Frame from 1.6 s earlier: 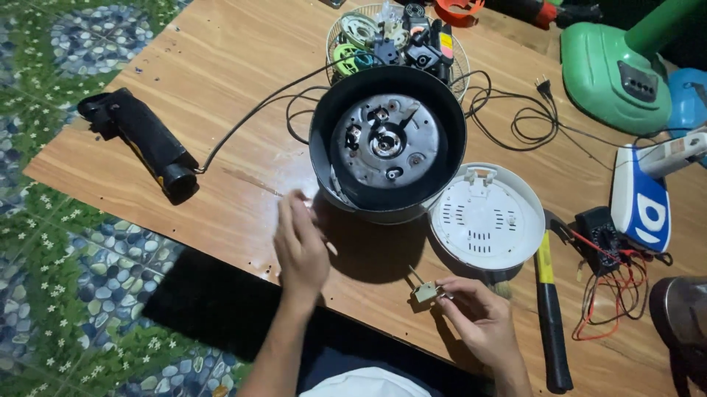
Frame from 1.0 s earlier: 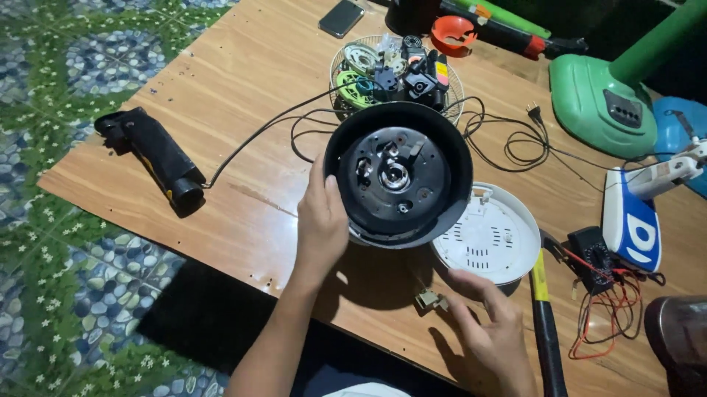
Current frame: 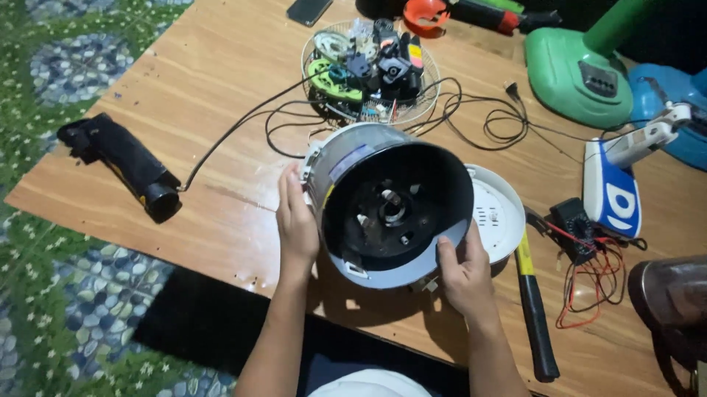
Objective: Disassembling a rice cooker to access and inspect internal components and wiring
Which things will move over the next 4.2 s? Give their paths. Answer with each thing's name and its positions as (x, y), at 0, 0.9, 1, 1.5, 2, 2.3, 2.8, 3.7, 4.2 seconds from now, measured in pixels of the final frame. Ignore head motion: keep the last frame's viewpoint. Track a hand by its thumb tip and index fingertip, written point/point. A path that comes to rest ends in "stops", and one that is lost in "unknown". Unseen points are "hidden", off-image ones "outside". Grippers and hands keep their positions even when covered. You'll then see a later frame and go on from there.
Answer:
grey rice cooker body: (389, 205) (376, 204) (373, 204) (391, 177) (419, 168) (412, 168) (387, 155) (361, 126) (359, 136)
metal switch lever with white tab: (428, 285) (428, 285) (428, 285) (428, 285) (428, 285) hidden hidden (450, 263) (467, 184)
white control faceplate with pink label: hidden hidden hidden (356, 236) (395, 205) (377, 201) (353, 183) (315, 157) (293, 169)
left hand: (292, 176)/(297, 160) (278, 177)/(299, 169) (273, 179)/(298, 166) (294, 138)/(314, 138) (346, 147)/(350, 138) (335, 132)/(350, 153) (289, 143)/(323, 153) (265, 158)/(297, 154) (269, 149)/(293, 153)
right hand: (443, 242)/(451, 203) (434, 245)/(438, 203) (433, 245)/(434, 205) (424, 233)/(422, 212) (426, 238)/(421, 225) (429, 236)/(415, 221) (424, 261)/(431, 238) (458, 270)/(454, 248) (477, 196)/(478, 168)

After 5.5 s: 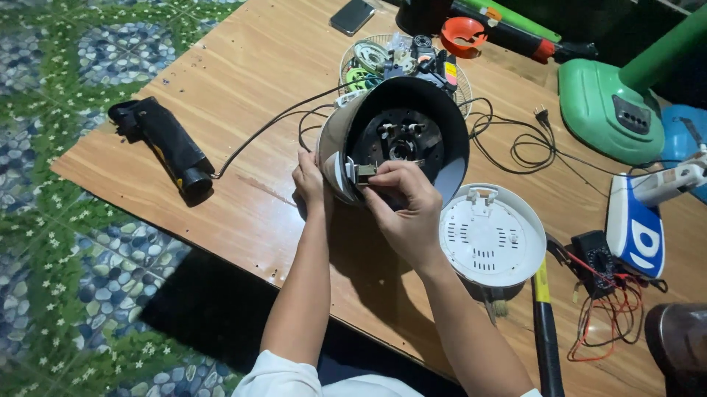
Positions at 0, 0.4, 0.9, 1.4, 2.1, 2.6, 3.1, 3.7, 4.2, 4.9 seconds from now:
grey rice cooker body: (394, 146) (392, 149) (391, 151) (390, 156) (386, 156) (384, 155) (383, 154) (385, 162) (365, 152) (356, 176)
metal switch lever with white tab: (366, 173) (360, 177) (357, 183) (358, 184) (353, 184) (349, 189) (342, 197) (340, 204) (369, 192) (399, 206)
white control faceplate with pink label: (336, 176) (334, 180) (328, 188) (323, 194) hidden hidden hidden hidden hidden hidden
left hand: (305, 148)/(330, 158) (306, 130)/(329, 135) (310, 135)/(325, 129) (306, 144)/(330, 140) (301, 153)/(322, 141) (300, 147)/(327, 142) (301, 143)/(325, 130) (325, 160)/(306, 130) (301, 159)/(292, 126) (310, 208)/(277, 185)
right hand: (364, 188)/(370, 179) (358, 195)/(360, 188) (353, 197)/(354, 191) (354, 202)/(354, 198) (350, 201)/(347, 194) (347, 210)/(343, 200) (348, 212)/(350, 191) (341, 220)/(345, 200) (380, 207)/(379, 185) (410, 225)/(406, 201)

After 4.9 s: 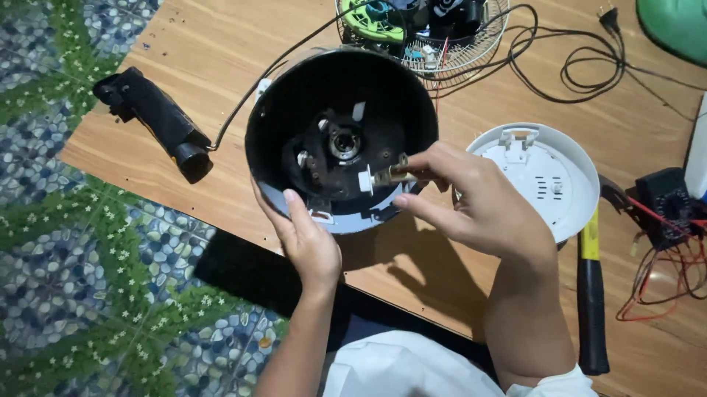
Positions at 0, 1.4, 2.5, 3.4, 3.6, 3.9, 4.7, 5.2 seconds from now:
grey rice cooker body: (342, 141) (349, 153) stops
metal switch lever with white tab: (389, 175) (341, 237) (339, 227) (342, 226) (342, 226) (336, 225) (335, 219) (330, 226)
left hand: (291, 187)/(253, 165) (306, 215)/(275, 194) (304, 208)/(268, 184) (305, 210)/(262, 181) (305, 210)/(262, 181) (303, 210)/(262, 182) (304, 205)/(258, 176) (294, 203)/(258, 170)
right hand: (403, 198)/(398, 168) (357, 232)/(350, 219) (361, 197)/(343, 182) (371, 200)/(359, 187) (369, 198)/(357, 185) (360, 193)/(349, 176) (353, 188)/(350, 171) (359, 201)/(357, 198)

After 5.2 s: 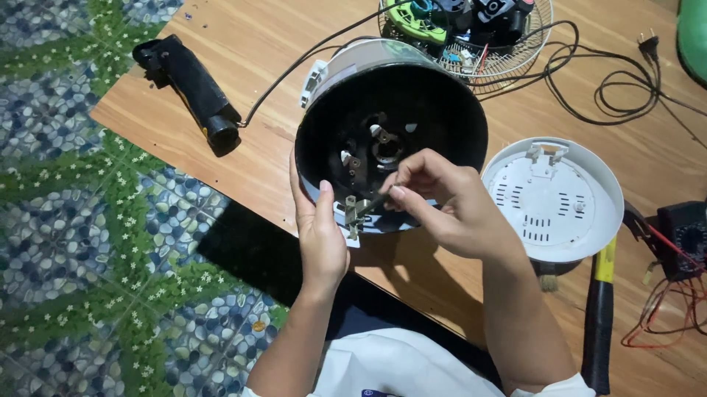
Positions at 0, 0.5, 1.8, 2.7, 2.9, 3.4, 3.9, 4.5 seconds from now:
grey rice cooker body: (390, 138) (378, 133) (427, 83) (391, 69) (382, 65) (400, 71) (404, 75) (407, 72)
metal switch lever with white tab: (362, 208) (383, 204) (419, 139) (460, 184) (473, 231) (459, 184) stops
left hand: (328, 181)/(296, 144) (321, 188)/(299, 151) (362, 166)/(330, 108) (320, 54)/(317, 33) (308, 66)/(307, 41) (317, 71)/(318, 42) (326, 76)/(322, 45) (322, 75)/(319, 45)
right hand: (395, 187)/(393, 184) (429, 182)/(415, 165) (470, 112)/(458, 103) (484, 135)/(469, 125) (472, 189)/(460, 188) (430, 182)/(432, 164) (383, 178)/(383, 161) (376, 162)/(369, 156)

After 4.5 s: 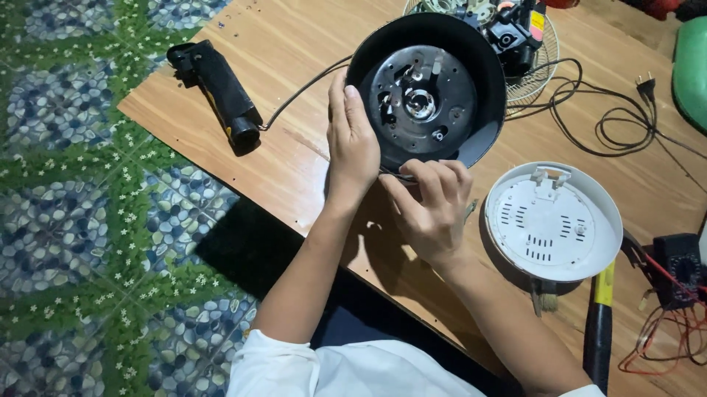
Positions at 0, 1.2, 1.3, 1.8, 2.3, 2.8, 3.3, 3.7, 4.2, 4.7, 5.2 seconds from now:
metal switch lever with white tab: (471, 207) (471, 207) (471, 207) (468, 210) (487, 222) (499, 171) (461, 131) (404, 140) (409, 139) (415, 152) (412, 157)
white control faceplate with pink label: (398, 178) (418, 232) (432, 233) stops
left hand: (349, 93)/(346, 67) (363, 104)/(349, 66) stops
right hand: (390, 178)/(385, 172) (440, 221)/(445, 212) (451, 224)/(454, 214) (465, 219)/(469, 218) (468, 228)/(473, 216) (484, 192)/(502, 168) (466, 142)/(474, 105) (413, 154)/(405, 128) (397, 160)/(410, 154) (415, 141)/(436, 104) (427, 142)/(425, 121)

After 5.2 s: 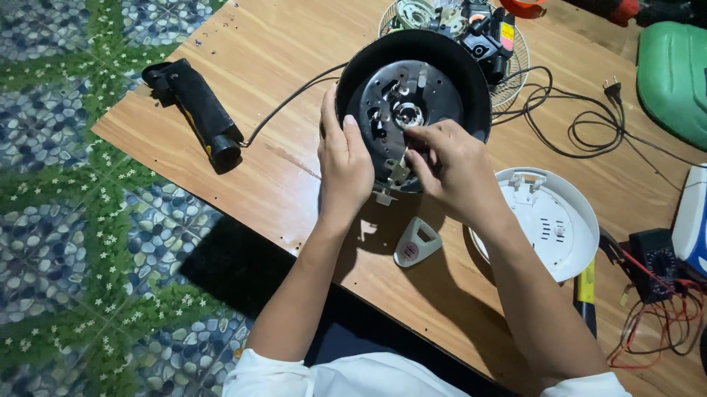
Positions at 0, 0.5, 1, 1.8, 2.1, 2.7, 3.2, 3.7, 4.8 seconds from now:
metal switch lever with white tab: (398, 169) (404, 160) (403, 160) (403, 164) (406, 158) (392, 143) (394, 147) (391, 150) (403, 160)
left hand: (346, 120)/(334, 85) (346, 121)/(333, 88) (381, 135)/(332, 88) (422, 183)/(400, 165) (413, 177)/(399, 171) (395, 178)/(389, 158) (323, 168)/(302, 140) (362, 177)/(358, 151) (387, 174)/(390, 151)
right hand: (410, 153)/(407, 132) (417, 133)/(412, 122) (415, 132)/(412, 125) (416, 132)/(414, 126) (418, 132)/(414, 126) (411, 175)/(398, 153) (405, 182)/(394, 168) (400, 178)/(393, 168) (408, 169)/(402, 153)

